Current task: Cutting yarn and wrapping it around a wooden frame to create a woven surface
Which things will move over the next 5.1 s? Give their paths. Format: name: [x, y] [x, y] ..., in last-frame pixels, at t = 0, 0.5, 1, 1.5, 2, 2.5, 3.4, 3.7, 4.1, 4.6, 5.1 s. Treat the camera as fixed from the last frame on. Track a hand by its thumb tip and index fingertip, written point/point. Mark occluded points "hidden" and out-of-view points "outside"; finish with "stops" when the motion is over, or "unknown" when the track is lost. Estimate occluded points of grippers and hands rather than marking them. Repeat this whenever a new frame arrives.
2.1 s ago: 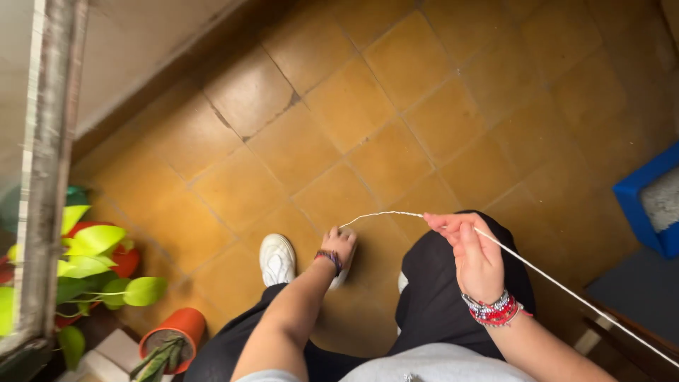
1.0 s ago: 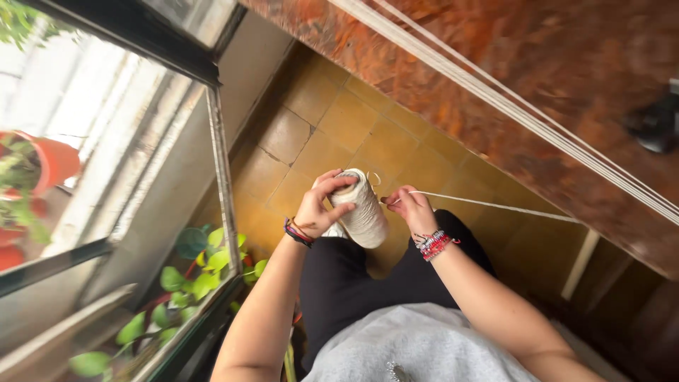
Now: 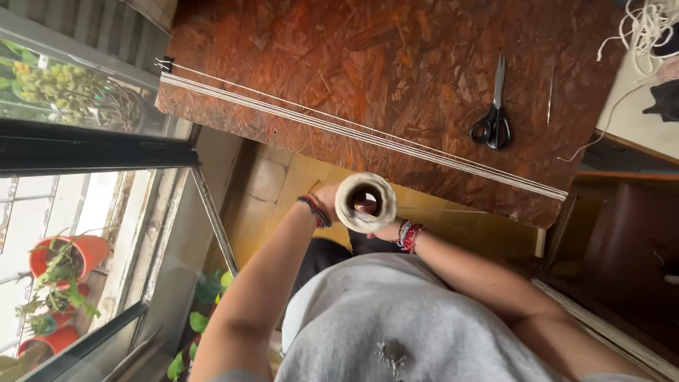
spool of white yarn: [365, 203] [365, 186] [385, 194] [403, 171] [462, 77] [461, 93] [444, 113] [433, 103] [329, 162] [302, 201] [326, 184]
loose white yarn strand: [456, 211] [435, 205] [414, 199] [394, 194] [375, 189] [353, 178] [384, 152] [385, 171] [358, 220] [374, 242] [368, 222]
left hand: [335, 150]/[348, 157] [357, 135]/[365, 151] [377, 153]/[376, 173] [373, 157]/[376, 179] [370, 199]/[366, 205] [323, 163]/[321, 175] [368, 106]/[378, 89] [351, 128]/[358, 123] [315, 198]/[325, 200] [365, 243]/[359, 244] [366, 224]/[363, 224]
right hand: [356, 207]/[354, 200] [353, 195]/[353, 182] [358, 218]/[371, 207] [407, 183]/[431, 164] [476, 105]/[496, 76] [495, 104]/[499, 84] [472, 120]/[483, 95] [455, 115]/[473, 90] [354, 178]/[360, 149] [313, 211]/[314, 196] [331, 191]/[333, 183]

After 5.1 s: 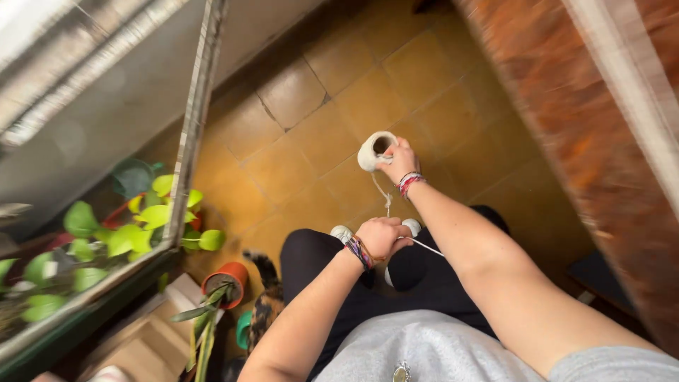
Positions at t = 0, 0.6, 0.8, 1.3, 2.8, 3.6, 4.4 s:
spool of white yarn: [377, 152] [381, 157] [397, 152] [392, 147] [406, 152] [412, 141] [408, 160]
loose white yarn strand: [416, 242] [411, 227] [390, 211] [389, 219] [394, 213] [375, 214] [392, 215]
left hand: [412, 243]/[406, 240] [404, 222]/[399, 223] [371, 194]/[373, 199] [372, 195]/[364, 195] [380, 178]/[367, 137] [380, 186]/[373, 144] [391, 175]/[379, 146]
right hand: [377, 165]/[385, 156] [393, 157]/[398, 146] [415, 155]/[421, 143] [411, 159]/[421, 151] [430, 160]/[441, 155] [456, 140]/[453, 135] [432, 149]/[397, 138]

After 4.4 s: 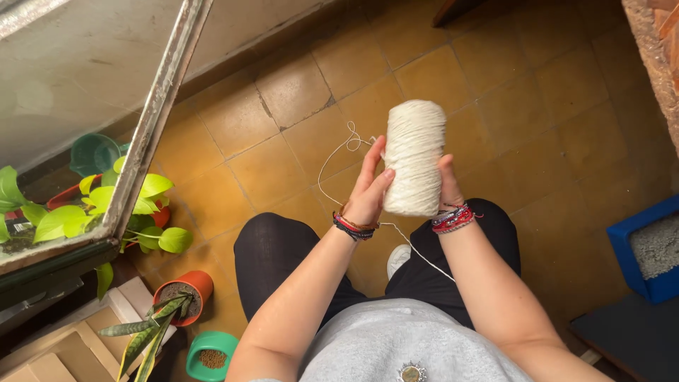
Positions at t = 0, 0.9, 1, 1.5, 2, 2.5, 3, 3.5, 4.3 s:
spool of white yarn: [414, 157] [406, 178] [403, 184] [412, 154] [434, 159] [475, 143] [453, 149] [447, 145] [434, 175]
loose white yarn strand: [387, 224] [326, 180] [326, 178] [348, 160] [350, 140] [328, 111] [360, 161] [331, 165] [365, 143]
left hand: [391, 172]/[381, 138] [379, 158]/[381, 171] [381, 158]/[383, 170] [339, 150]/[335, 155] [325, 148]/[315, 127] [294, 151]/[289, 159] [366, 163]/[370, 160] [402, 191]/[390, 123] [376, 152]/[381, 153]
right hand: [446, 144]/[403, 131] [409, 173]/[429, 133] [408, 176]/[431, 151] [447, 142]/[451, 159] [479, 139]/[479, 151] [522, 131]/[536, 157] [507, 130]/[504, 141] [500, 131]/[499, 143] [472, 142]/[469, 147]

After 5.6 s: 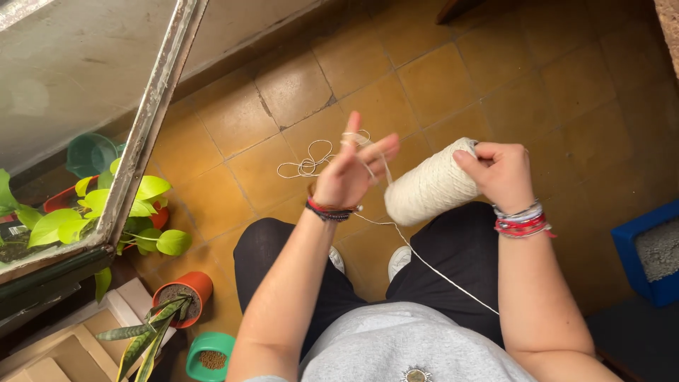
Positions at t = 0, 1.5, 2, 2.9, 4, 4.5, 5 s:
spool of white yarn: [435, 183] [437, 147] [421, 199] [404, 145] [409, 133] stops
loose white yarn strand: [355, 154] [352, 168] [357, 175] [325, 157] outside outside [463, 191]
left hand: [357, 147]/[358, 117] [371, 181]/[380, 179] [353, 157]/[362, 140] [345, 186]/[333, 170] [523, 322]/[507, 300] outside/[577, 378] [459, 173]/[445, 184]
right hand: [465, 150]/[475, 165] [491, 125]/[484, 144] [461, 147]/[461, 158] [396, 161]/[403, 159] outside outside outside

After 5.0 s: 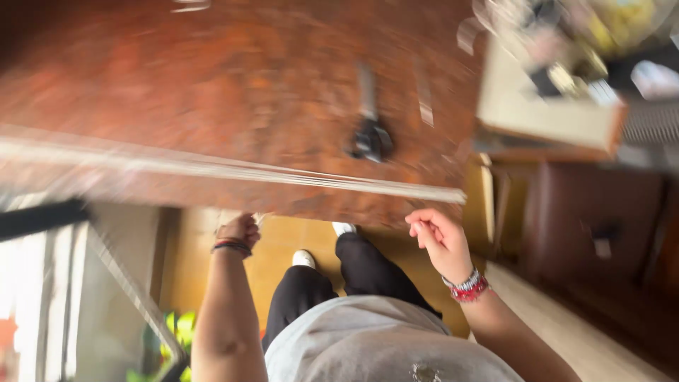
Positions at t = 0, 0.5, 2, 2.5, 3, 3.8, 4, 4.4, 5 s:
loose white yarn strand: [260, 218] [146, 198] [445, 230] hidden hidden [181, 217] [304, 222] [434, 250] hidden
left hand: [253, 213]/[248, 226] [72, 201]/[80, 195] [378, 267]/[378, 243] [363, 247]/[373, 242] [63, 190]/[74, 188] [235, 247]/[240, 242] [327, 262]/[327, 263] [381, 269]/[387, 260] [304, 240]/[306, 242]
right hand: [417, 223]/[409, 219] [230, 236]/[221, 243] [487, 198]/[482, 206] [352, 245]/[356, 251] [267, 268]/[262, 264] [203, 218]/[195, 211] [327, 236]/[319, 239] [491, 208]/[491, 212] [306, 278]/[306, 256]

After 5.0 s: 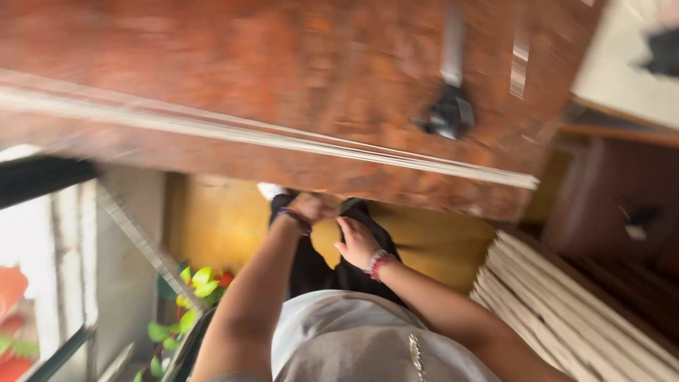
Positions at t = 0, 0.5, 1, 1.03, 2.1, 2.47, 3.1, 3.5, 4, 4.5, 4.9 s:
loose white yarn strand: hidden hidden [78, 148] [85, 152] [324, 218] [304, 222] [322, 203] [303, 205] [304, 227] [295, 204] [286, 208]
left hand: [337, 205]/[339, 207] [42, 129]/[52, 129] outside/[14, 98] [2, 94]/[12, 101] [306, 223]/[319, 229] [49, 213]/[90, 235] [242, 218]/[256, 214] [267, 232]/[280, 230] [129, 218]/[138, 231] [176, 237]/[201, 223] [311, 241]/[300, 242]
right hand: [336, 242]/[336, 220] [201, 251]/[195, 242] [185, 253]/[187, 248] [183, 254]/[185, 249] [313, 168]/[302, 178] [390, 181]/[379, 190] [363, 203]/[358, 213] [341, 210]/[335, 213] [343, 214]/[341, 224] [338, 217]/[336, 229] [328, 215]/[320, 223]

